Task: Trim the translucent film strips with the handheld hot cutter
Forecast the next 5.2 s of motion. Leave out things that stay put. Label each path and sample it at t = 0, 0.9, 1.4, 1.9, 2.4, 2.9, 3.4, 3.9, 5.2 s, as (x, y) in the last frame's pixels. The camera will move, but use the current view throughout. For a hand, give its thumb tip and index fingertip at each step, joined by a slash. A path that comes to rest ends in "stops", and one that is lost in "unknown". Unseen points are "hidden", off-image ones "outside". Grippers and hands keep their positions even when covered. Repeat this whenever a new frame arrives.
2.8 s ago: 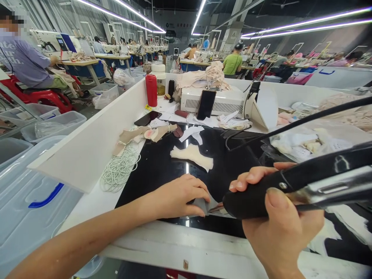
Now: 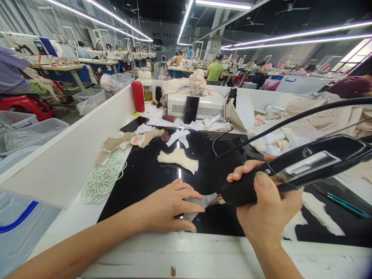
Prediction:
black handheld hot cutter: (294, 170) (308, 170) (314, 165) (310, 144) outside stops
translucent film piece: (196, 205) (198, 205) (198, 204) (193, 206) (189, 196) (182, 169) (180, 155) (178, 158) hidden
left hand: (196, 235)/(204, 215) (194, 233)/(204, 217) (194, 233)/(203, 216) (185, 198)/(186, 197) (187, 186)/(185, 186) (183, 171)/(182, 160) (176, 149)/(181, 140) (178, 156)/(177, 149) (227, 211)/(236, 218)
right hand: (250, 169)/(267, 161) (261, 166)/(282, 162) (263, 162)/(281, 160) (275, 164)/(294, 154) (195, 183)/(194, 187) (193, 162)/(191, 167) (189, 153)/(186, 158) (187, 159)/(185, 164) (281, 242)/(260, 225)

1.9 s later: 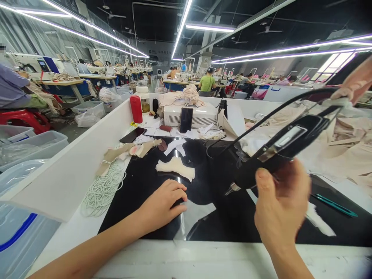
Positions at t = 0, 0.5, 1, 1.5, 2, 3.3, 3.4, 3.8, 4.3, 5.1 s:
black handheld hot cutter: (282, 151) (343, 158) stops
translucent film piece: (193, 214) (188, 204) (180, 177) (178, 164) (176, 166) hidden hidden hidden hidden hidden
translucent film piece: hidden (255, 201) (255, 201) (255, 201) (255, 201) (255, 201) (255, 201) (248, 220) (211, 219) (200, 213)
left hand: (184, 206)/(186, 205) (185, 193)/(184, 194) (181, 179)/(180, 168) (174, 157)/(178, 149) (176, 165)/(175, 157) (226, 217)/(235, 224) (225, 218)/(234, 224) (232, 224)/(245, 224) (202, 217)/(200, 223) (193, 222)/(193, 216)
right hand: (261, 169)/(277, 159) (193, 190)/(192, 194) (190, 170)/(189, 175) (186, 161)/(184, 166) (185, 167)/(183, 172) (280, 248)/(259, 231) (282, 247)/(261, 232) (262, 251)/(246, 237) (240, 246)/(224, 237) (241, 237)/(217, 224)

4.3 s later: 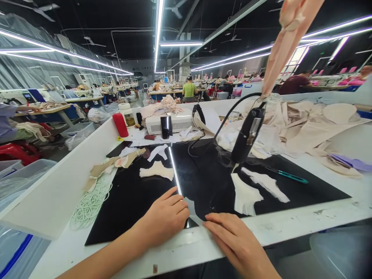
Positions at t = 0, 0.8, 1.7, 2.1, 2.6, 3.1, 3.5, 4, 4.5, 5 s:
translucent film piece: (192, 212) (184, 209) (184, 210) (185, 210) (180, 211) (182, 211) (182, 212) (176, 210) stops
left hand: (186, 212)/(185, 218) (177, 218)/(179, 213) (177, 198)/(178, 196) (177, 200)/(178, 203) (177, 200)/(180, 200) (178, 201)/(179, 203) (175, 200)/(177, 203) (170, 193)/(175, 194) stops
right hand: (216, 229)/(204, 225) (221, 223)/(201, 216) (242, 221)/(234, 208) (217, 220)/(208, 211) (199, 209)/(193, 199) (204, 207)/(200, 210) (205, 211)/(203, 219) (209, 214)/(202, 211) (256, 179)/(260, 176) (245, 176)/(248, 171)

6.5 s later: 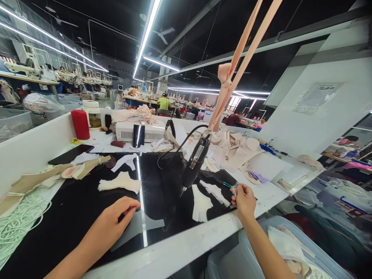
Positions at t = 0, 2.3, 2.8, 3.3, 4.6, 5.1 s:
translucent film strip: (234, 190) (151, 220) (149, 216) (154, 212) (151, 223) (156, 226)
left hand: (135, 208)/(140, 210) (141, 202)/(129, 218) (138, 202)/(131, 213) (137, 210)/(133, 209) (142, 211)/(135, 213) (149, 228)/(150, 213)
right hand: (235, 183)/(235, 184) (169, 220)/(175, 242) (168, 223)/(169, 237) unknown

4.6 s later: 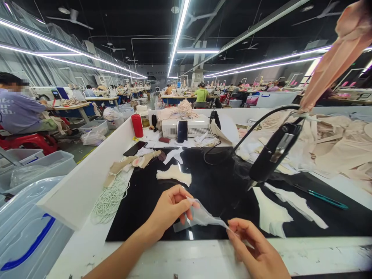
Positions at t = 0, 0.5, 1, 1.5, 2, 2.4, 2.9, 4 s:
translucent film piece: (185, 225) (185, 225) (190, 225) (195, 224) (199, 224) (201, 223) (200, 224) (196, 224)
translucent film strip: (206, 215) (213, 221) (213, 223) (206, 218) (201, 214) (199, 217) (199, 218) (195, 218)
left hand: (197, 203)/(189, 203) (207, 221)/(204, 206) (213, 216)/(205, 224) (209, 215)/(202, 225) (195, 217)/(195, 215) (190, 220)/(189, 230) (190, 224)/(188, 232) (184, 216)/(184, 225)
right hand: (230, 227)/(230, 227) (209, 214)/(207, 221) (233, 212)/(233, 206) (215, 222)/(212, 227) (209, 212)/(203, 213) (204, 212)/(200, 211) (203, 213)/(201, 214) (203, 213)/(200, 216)

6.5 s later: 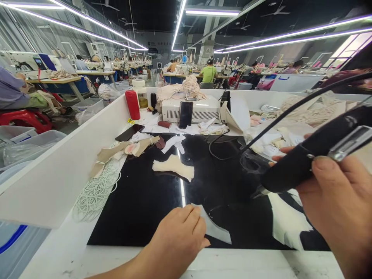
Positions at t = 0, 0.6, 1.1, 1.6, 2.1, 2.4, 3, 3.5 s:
black handheld hot cutter: (296, 162) (267, 163) (268, 162) (267, 163) (260, 162) (255, 163) (248, 161) (330, 193)
left hand: (212, 242)/(201, 222) (216, 240)/(202, 222) (212, 238)/(201, 220) (214, 239)/(202, 220) (211, 241)/(201, 221) (213, 242)/(202, 221) (214, 241)/(202, 222) (207, 235)/(203, 221)

